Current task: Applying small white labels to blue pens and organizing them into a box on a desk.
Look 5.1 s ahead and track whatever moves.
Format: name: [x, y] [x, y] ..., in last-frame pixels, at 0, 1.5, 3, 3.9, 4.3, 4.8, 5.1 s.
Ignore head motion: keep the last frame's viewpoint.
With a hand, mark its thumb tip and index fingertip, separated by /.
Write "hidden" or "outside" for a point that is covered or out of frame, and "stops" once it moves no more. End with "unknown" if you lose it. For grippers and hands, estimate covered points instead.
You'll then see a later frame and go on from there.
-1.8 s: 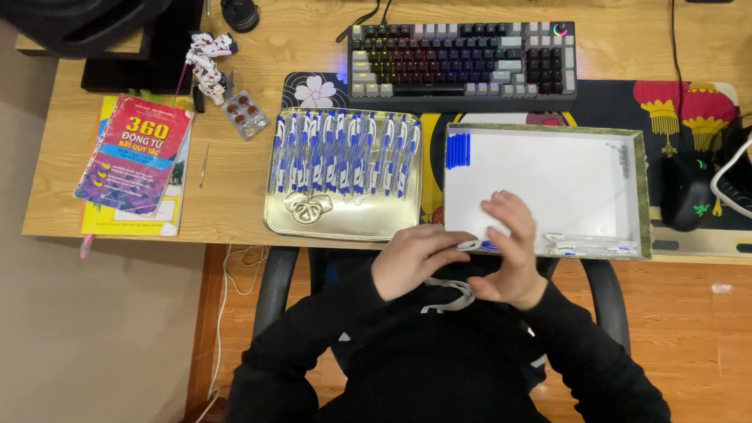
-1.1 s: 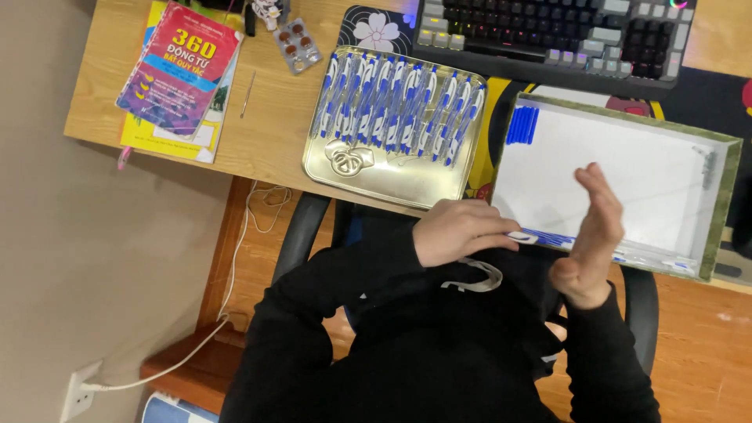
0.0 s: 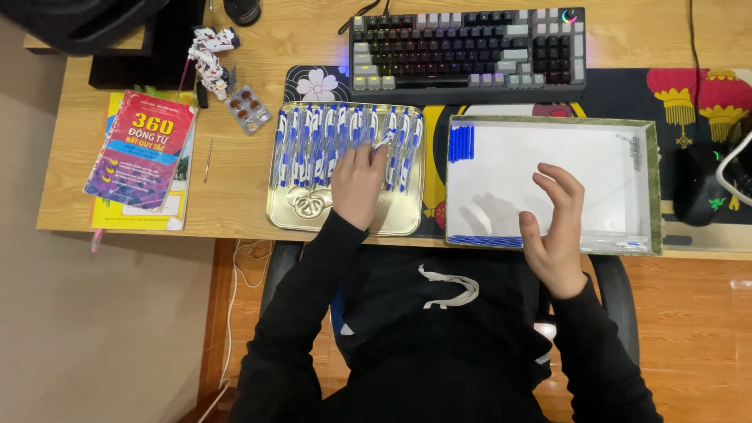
blue and white pen: [378, 148] [367, 141] [361, 150] stops
left hand: [373, 159]/[384, 148] [374, 155]/[370, 148] [406, 188]/[401, 174] [406, 190]/[404, 177] [405, 192]/[406, 178] [411, 197]/[412, 186] [413, 200]/[413, 187]
right hand: [526, 209]/[534, 175] [540, 192]/[524, 184] [495, 211]/[496, 202] [567, 236]/[570, 225] [568, 244]/[566, 237] [568, 248]/[564, 247] [571, 251]/[564, 242]

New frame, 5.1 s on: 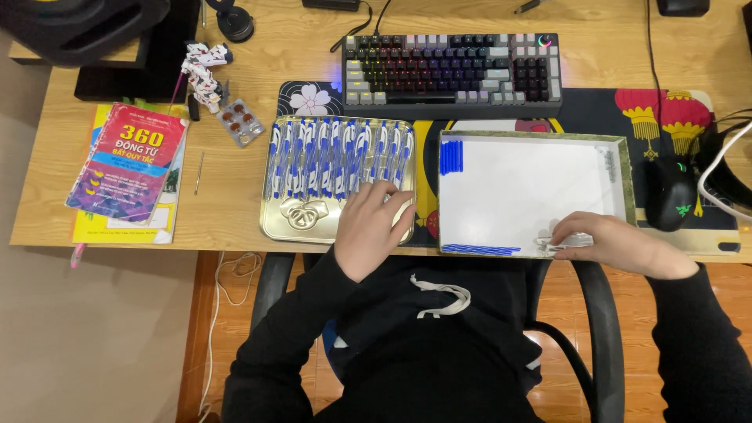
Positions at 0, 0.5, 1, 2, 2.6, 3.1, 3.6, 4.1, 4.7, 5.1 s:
clear pen barrel with white clip: [576, 242] [575, 245] [577, 240] [470, 222] [425, 232] [399, 210] [407, 215] stops
left hand: [410, 208]/[409, 195] [410, 206]/[409, 193] [411, 209]/[411, 196] [439, 228]/[443, 212] [409, 207]/[415, 203] [415, 211]/[420, 196] [423, 219]/[431, 210] stops
right hand: [558, 256]/[550, 248] [556, 263]/[543, 257] [553, 250]/[544, 235] [498, 235]/[502, 223] [485, 228]/[474, 212] [479, 212]/[471, 195] [453, 214]/[448, 183] [546, 180]/[564, 152] [555, 173]/[589, 148] [559, 166]/[583, 149]

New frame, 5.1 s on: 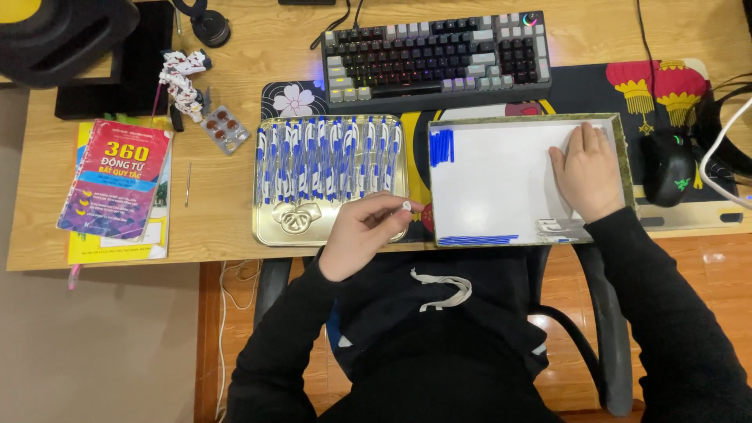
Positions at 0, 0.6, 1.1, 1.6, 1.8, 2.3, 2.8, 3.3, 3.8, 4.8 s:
clear pen barrel with white clip: [399, 209] [397, 206] [419, 213] [416, 225] [415, 226] [397, 204] [380, 190] [392, 208] [407, 227] [413, 220]
thin blue ink refill: hidden hidden hidden hidden hidden hidden [474, 238] [466, 212] [457, 223] [436, 215]
left hand: [409, 215]/[420, 206] [406, 211]/[419, 203] [420, 211]/[429, 207] [431, 229]/[433, 215] [430, 230]/[430, 216] [407, 204]/[411, 191] [382, 190]/[386, 178] [405, 206]/[410, 186] [430, 230]/[431, 223] [426, 226]/[431, 211]
right hand: [554, 149]/[577, 129] [565, 142]/[562, 137] [486, 197]/[480, 187] [444, 222]/[435, 213] [443, 222]/[434, 214] [465, 191]/[462, 183] [462, 242]/[467, 236] [471, 218]/[469, 214] [462, 223]/[449, 223] [530, 180]/[528, 164]

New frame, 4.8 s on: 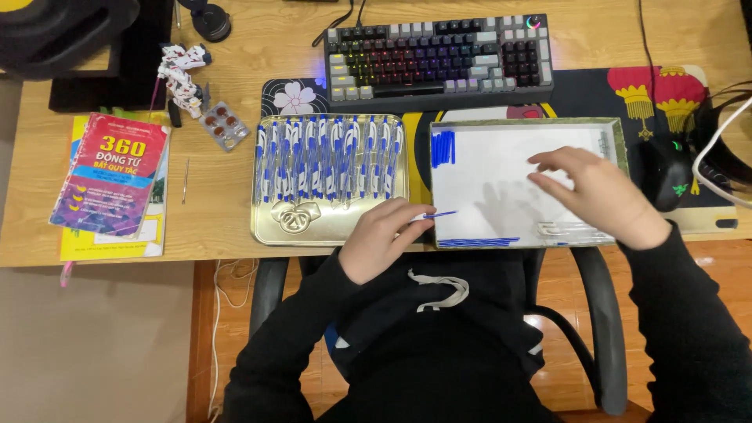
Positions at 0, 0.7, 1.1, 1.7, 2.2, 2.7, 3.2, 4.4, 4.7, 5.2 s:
clear pen barrel with white clip: [414, 220] [417, 224] [416, 225] [421, 228] [419, 231] [410, 233] [409, 234] [403, 219] [401, 225] [398, 227]
blue pen push button: hidden hidden hidden hidden [455, 146] [449, 147] [467, 155] [452, 204] [435, 220] [437, 212]
left hand: [427, 226]/[432, 210] [433, 229]/[439, 214] [433, 229]/[438, 216] [436, 233]/[441, 220] [434, 235]/[440, 223] [429, 231]/[434, 221] [426, 236]/[431, 228] [418, 217]/[427, 206] [421, 219]/[432, 208] [419, 223]/[429, 212]
right hand: [532, 181]/[529, 165] [652, 171]/[681, 146] [650, 172]/[677, 145] [658, 164]/[681, 143] [482, 173]/[464, 148] [456, 156]/[448, 145] [470, 160]/[469, 156] [438, 215]/[435, 203] [429, 228]/[425, 218] [429, 218]/[425, 214]

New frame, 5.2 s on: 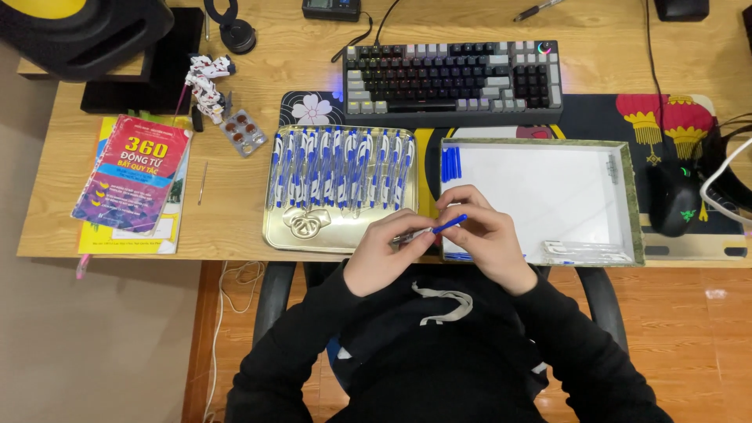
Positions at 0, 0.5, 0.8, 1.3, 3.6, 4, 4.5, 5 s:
clear pen barrel with white clip: [411, 236] [410, 233] [413, 234] [385, 218] [333, 192] [385, 185] [375, 167] [379, 165]
blue pen push button: [450, 223] [444, 224] [439, 228] hidden [314, 152] [408, 171] hidden hidden
black computer mouse: [673, 199] [673, 199] [673, 199] [666, 182] [651, 183] [658, 184] [657, 186] [671, 197]
left hand: [432, 233]/[442, 223] [430, 233]/[438, 223] [433, 233]/[438, 223] [380, 191]/[404, 233] [332, 165]/[346, 158] [393, 191]/[399, 171] [377, 193]/[391, 180] [389, 208]/[384, 179]
right hand: [442, 229]/[438, 225] [435, 229]/[431, 222] [443, 230]/[439, 223] [655, 161]/[656, 151] [652, 173]/[651, 164] [657, 173]/[660, 165] [655, 173]/[657, 165] [563, 232]/[568, 221]

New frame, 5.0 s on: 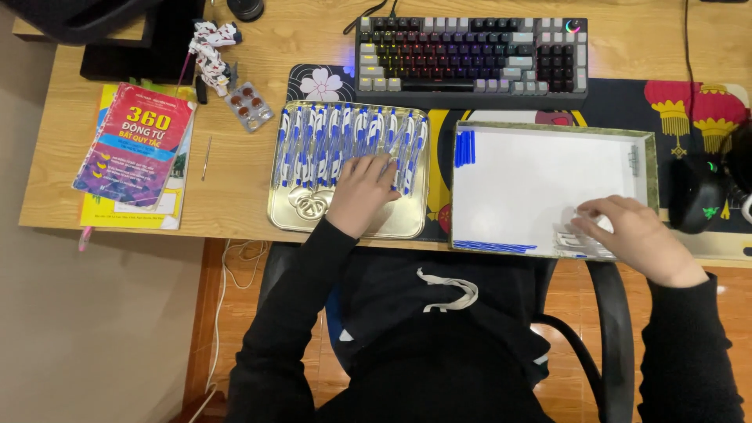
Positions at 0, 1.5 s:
clear pen barrel with white clip: [590, 239] [449, 202]
left hand: [396, 193]/[393, 163] [432, 213]/[447, 195]
right hand: [576, 226]/[581, 215] [469, 202]/[464, 166]

